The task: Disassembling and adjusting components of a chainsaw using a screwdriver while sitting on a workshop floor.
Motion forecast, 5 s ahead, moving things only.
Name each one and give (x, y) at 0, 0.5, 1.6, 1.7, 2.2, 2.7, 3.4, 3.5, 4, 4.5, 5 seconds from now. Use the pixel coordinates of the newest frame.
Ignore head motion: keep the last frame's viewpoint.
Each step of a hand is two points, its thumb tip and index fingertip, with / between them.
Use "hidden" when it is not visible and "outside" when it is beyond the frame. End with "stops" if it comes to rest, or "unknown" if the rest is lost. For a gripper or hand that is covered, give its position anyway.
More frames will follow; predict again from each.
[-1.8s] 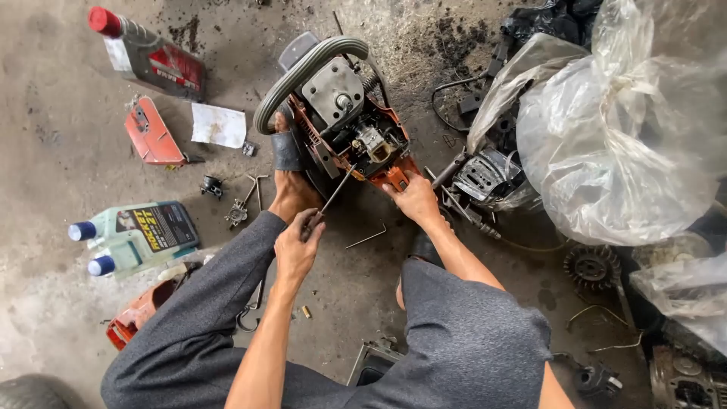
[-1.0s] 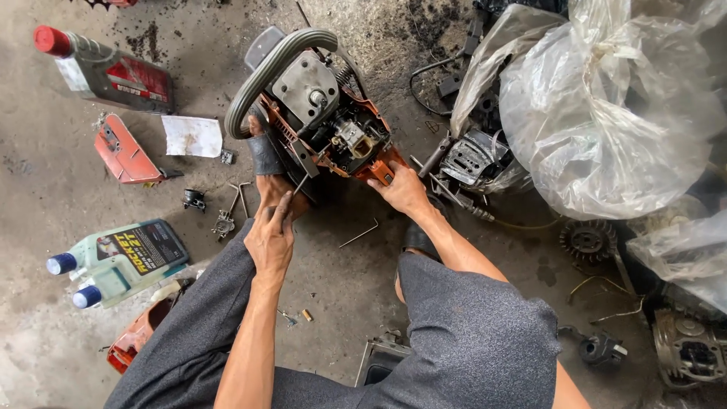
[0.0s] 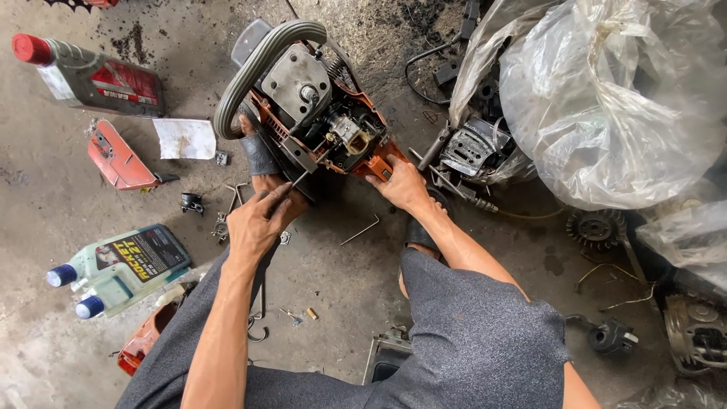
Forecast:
left hand: (289, 201)/(291, 186) (291, 198)/(293, 184) (293, 192)/(295, 181) (294, 190)/(296, 180) (289, 199)/(292, 186) (295, 193)/(296, 182) (296, 199)/(289, 179) (286, 205)/(277, 184) (283, 213)/(279, 195) (281, 202)/(280, 188) (248, 198)/(262, 209)
right hand: (366, 177)/(380, 169) (365, 178)/(379, 170) (359, 182)/(381, 181) (349, 189)/(372, 190) (365, 176)/(379, 170) (311, 174)/(306, 175) (307, 162)/(302, 166) (312, 160)/(304, 162) (308, 165)/(301, 166) stops

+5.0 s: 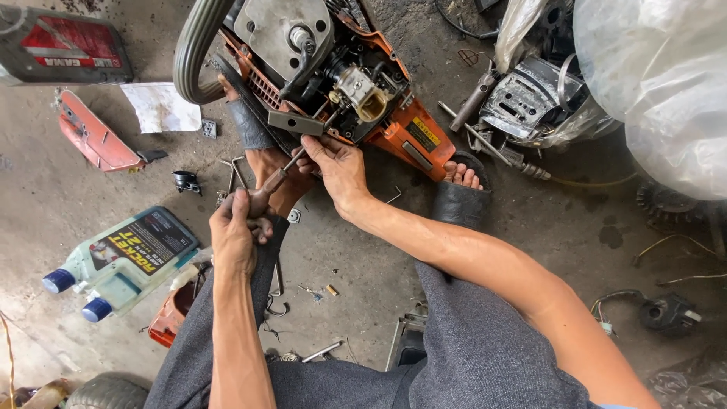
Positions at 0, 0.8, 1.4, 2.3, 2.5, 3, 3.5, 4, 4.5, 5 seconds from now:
left hand: (237, 189)/(257, 197) (228, 194)/(267, 209) (245, 199)/(252, 199) (247, 186)/(250, 188) (247, 186)/(253, 190) (250, 185)/(255, 178) (269, 188)/(261, 175) stops
right hand: (303, 137)/(299, 141) (305, 134)/(299, 139) (301, 140)/(297, 145) (304, 135)/(298, 139) (304, 135)/(298, 139) (302, 133)/(297, 137) (333, 180)/(354, 169) (378, 145)/(395, 140) stops

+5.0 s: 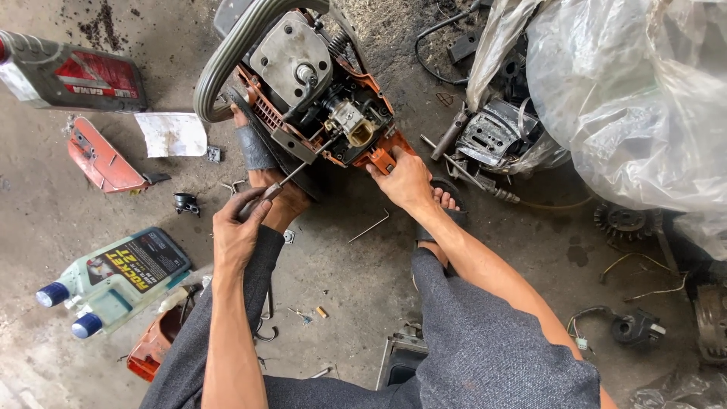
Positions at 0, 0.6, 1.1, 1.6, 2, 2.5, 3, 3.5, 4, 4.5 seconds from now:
left hand: (272, 202)/(266, 190) (272, 199)/(267, 187) (269, 191)/(273, 191) (272, 202)/(269, 191) (276, 200)/(270, 189) (273, 200)/(275, 197) (261, 207)/(259, 200) (262, 209)/(254, 200) (260, 204)/(257, 199) (264, 211)/(247, 201)
right hand: (369, 168)/(384, 165) (368, 168)/(381, 155) (374, 192)/(398, 169) (302, 160)/(292, 161) (305, 157)/(294, 159) stops

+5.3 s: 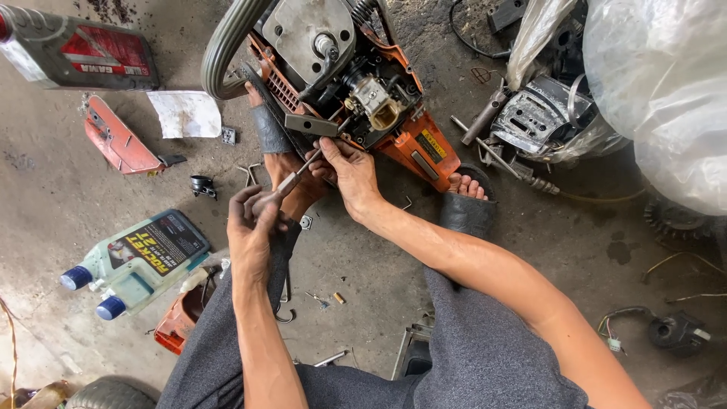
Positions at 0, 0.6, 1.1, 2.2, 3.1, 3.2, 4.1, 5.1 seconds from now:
left hand: (274, 203)/(258, 189) (254, 195)/(272, 193) (274, 196)/(274, 190) (283, 194)/(279, 194) (282, 211)/(265, 199) (283, 209)/(265, 197) (248, 191)/(275, 190) (285, 209)/(283, 186)
right hand: (324, 139)/(313, 144) (323, 139)/(313, 143) (321, 143)/(311, 144) (330, 140)/(314, 140) (328, 142)/(312, 142) (329, 141)/(313, 141) (332, 140)/(316, 141) (393, 150)/(410, 147)

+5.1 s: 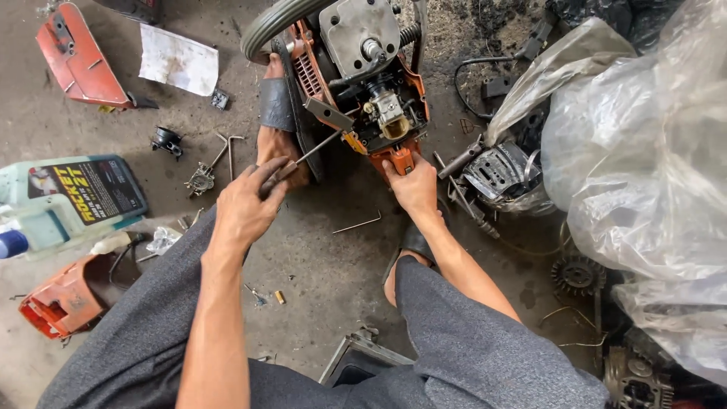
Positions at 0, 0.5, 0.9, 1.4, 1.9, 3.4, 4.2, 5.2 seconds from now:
orange and grey chainsaw: (366, 64) (364, 64) (365, 66) (367, 81) (365, 78) stops
long screwdriver with brown handle: (298, 162) (259, 182) (286, 178) (298, 150) (303, 148) (306, 170) stops
left hand: (284, 185)/(284, 163) (235, 196)/(227, 179) (278, 195)/(273, 176) (293, 163)/(302, 145) (293, 161)/(303, 144) (298, 190)/(299, 163) stops

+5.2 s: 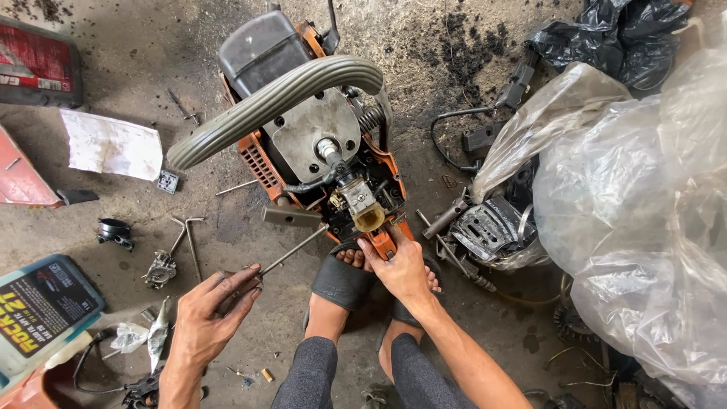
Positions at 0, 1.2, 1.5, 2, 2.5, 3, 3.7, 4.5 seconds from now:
right hand: (360, 243)/(369, 232) (362, 243)/(375, 243) (362, 243)/(374, 243) (363, 241)/(382, 225) (362, 242)/(374, 242) (363, 242)/(378, 243) (359, 245)/(383, 230) (356, 243)/(385, 232)

